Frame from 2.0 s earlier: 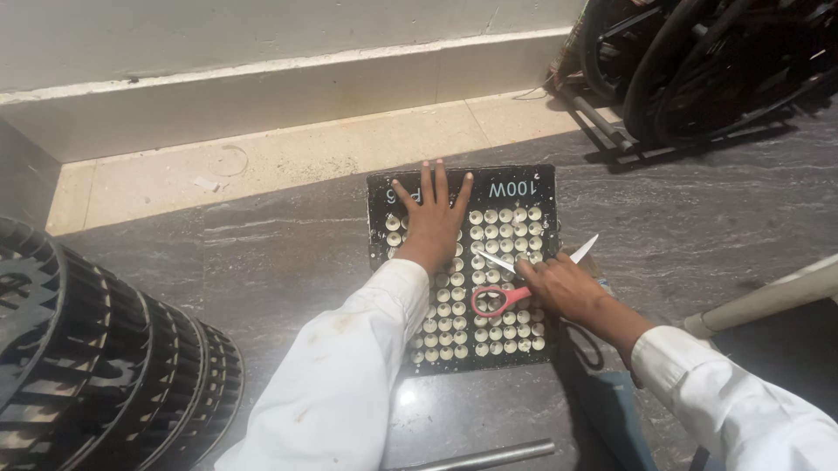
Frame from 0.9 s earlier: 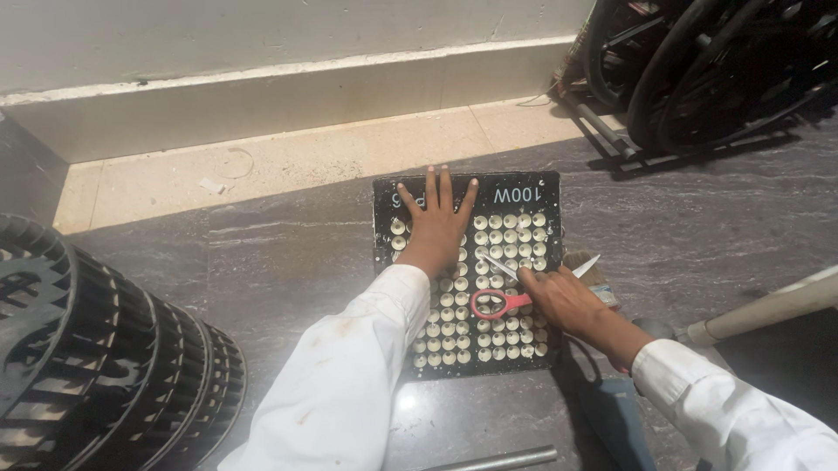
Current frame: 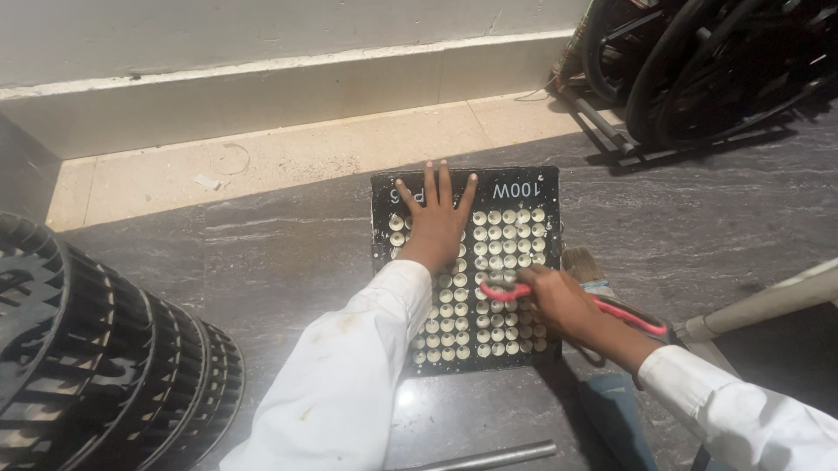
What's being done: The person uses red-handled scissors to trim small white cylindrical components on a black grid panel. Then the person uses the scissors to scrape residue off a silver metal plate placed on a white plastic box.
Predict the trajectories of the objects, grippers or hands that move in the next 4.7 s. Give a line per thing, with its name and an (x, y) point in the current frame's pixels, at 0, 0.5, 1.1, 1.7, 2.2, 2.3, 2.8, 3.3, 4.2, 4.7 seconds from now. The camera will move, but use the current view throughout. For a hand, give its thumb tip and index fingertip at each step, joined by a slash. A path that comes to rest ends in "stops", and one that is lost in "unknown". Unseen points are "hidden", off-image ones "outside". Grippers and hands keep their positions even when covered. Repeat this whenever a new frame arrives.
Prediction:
red-handled scissors: (550, 293) (524, 292) (527, 289) (529, 279) (548, 305) (546, 316) (547, 287) (545, 304) (537, 305) (536, 308)
right hand: (529, 299)/(520, 283) (527, 295)/(521, 283) (529, 299)/(523, 285) (537, 289)/(530, 280) (541, 308)/(516, 296) (535, 309)/(518, 302) (543, 303)/(529, 286) (529, 306)/(523, 296) (529, 308)/(517, 297) (528, 309)/(519, 303)

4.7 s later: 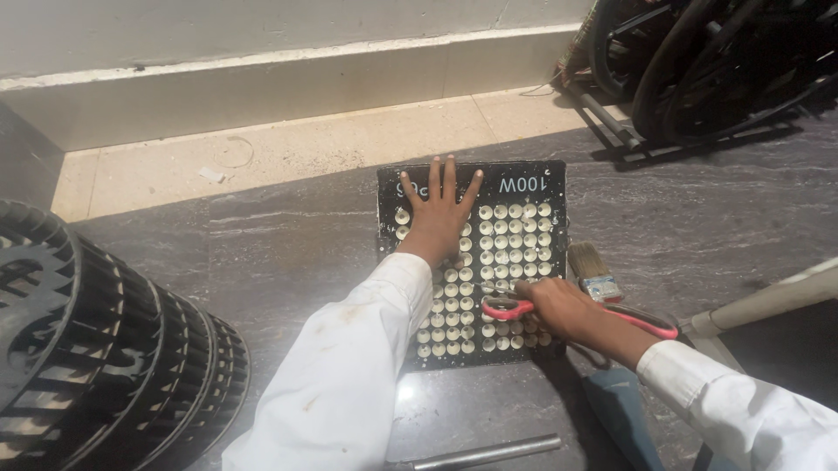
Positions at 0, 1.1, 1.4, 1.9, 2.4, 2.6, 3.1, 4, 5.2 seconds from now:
red-handled scissors: (540, 304) (536, 309) (528, 291) (558, 286) (548, 303) (552, 238) (548, 260) (541, 272) (530, 234)
black LED grid panel: (474, 263) (471, 262) (473, 263) (473, 263) (470, 265) (468, 265) (464, 265) (463, 265) (430, 269)
left hand: (457, 269)/(479, 171) (455, 267)/(477, 171) (456, 267)/(478, 171) (456, 269)/(478, 171) (446, 219)/(480, 160) (439, 253)/(475, 179) (491, 267)/(501, 169) (497, 263)/(500, 166) (468, 231)/(440, 163)
right hand: (531, 305)/(522, 298) (529, 305)/(516, 298) (539, 298)/(533, 285) (569, 299)/(570, 286) (561, 307)/(558, 291) (566, 263)/(565, 253) (560, 273)/(558, 256) (552, 274)/(549, 265) (542, 253)/(532, 240)

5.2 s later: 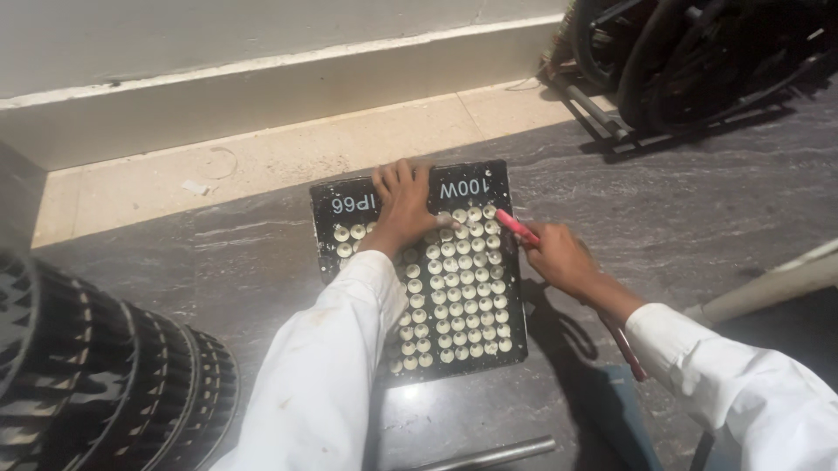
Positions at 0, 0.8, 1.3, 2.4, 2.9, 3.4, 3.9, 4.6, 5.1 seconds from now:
red-handled scissors: (522, 230) (518, 233) (509, 261) (502, 271) (511, 256) (515, 239) (519, 239) (515, 261) (518, 247)
right hand: (535, 250)/(524, 236) (531, 253)/(529, 248) (524, 264)/(519, 253) (516, 275)/(511, 261) (527, 272)/(512, 259) (522, 249)/(513, 241) (536, 256)/(526, 249) (532, 270)/(518, 257) (528, 261)/(520, 254)

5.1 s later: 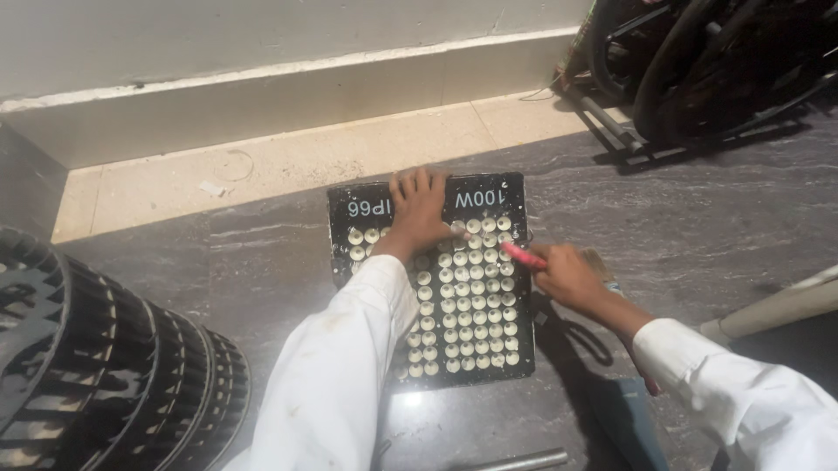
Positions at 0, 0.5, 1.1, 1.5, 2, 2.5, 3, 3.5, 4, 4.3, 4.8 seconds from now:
red-handled scissors: (529, 256) (533, 236) (514, 278) (521, 270) (527, 252) (538, 258) (546, 281) (553, 261) (555, 262) (553, 257) (552, 253)
black LED grid panel: (432, 277) (434, 278) (432, 278) (431, 277) (431, 280) (420, 277) stops
left hand: (468, 239)/(446, 169) (470, 237)/(445, 171) (468, 223)/(444, 172) (470, 216)/(444, 170) (469, 188)/(450, 172) (474, 192)/(451, 176) stops
right hand: (539, 270)/(531, 264) (540, 263)/(539, 263) (525, 285)/(517, 276) (533, 279)/(523, 270) (546, 272)/(531, 260) (557, 274)/(542, 257) (558, 278)/(556, 274) (564, 272)/(556, 257) (576, 269)/(571, 255) stops

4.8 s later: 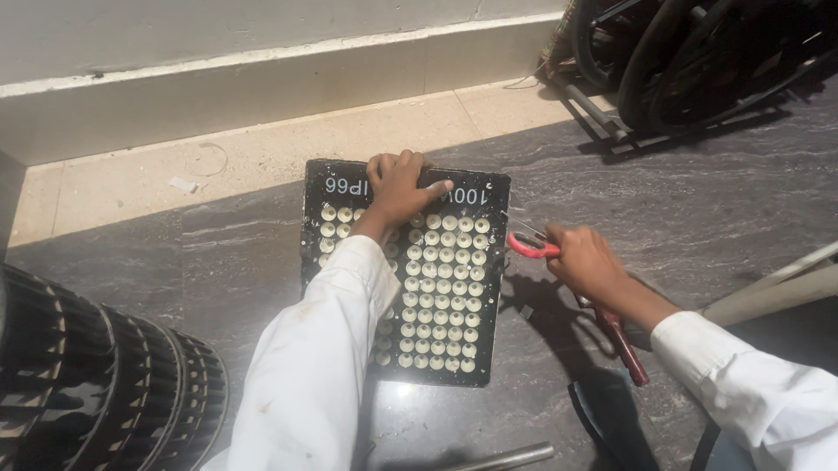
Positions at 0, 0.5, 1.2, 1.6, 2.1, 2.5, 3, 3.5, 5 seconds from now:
red-handled scissors: (538, 245) (538, 236) (530, 330) (516, 315) (519, 289) (514, 291) (517, 297) stops
left hand: (457, 188)/(433, 165) (454, 194)/(434, 166) (456, 196)/(434, 170) (451, 227)/(438, 165) (443, 252)/(437, 163) (446, 256)/(436, 162) (450, 253)/(436, 160) stops
right hand: (558, 257)/(557, 247) (553, 253)/(550, 241) (524, 329)/(521, 315) (528, 315)/(521, 303) (528, 306)/(524, 295) stops

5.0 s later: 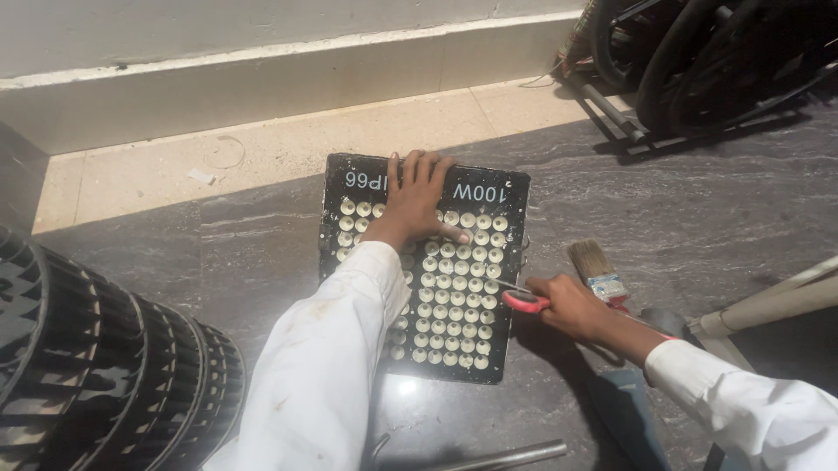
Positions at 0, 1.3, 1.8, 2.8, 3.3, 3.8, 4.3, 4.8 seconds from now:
red-handled scissors: (529, 298) (525, 280) (521, 297) (524, 287) stops
left hand: (465, 247)/(449, 157) (457, 250)/(447, 156) (460, 256)/(447, 163) (461, 252)/(454, 180) (461, 252)/(453, 180) (458, 257)/(452, 178) stops

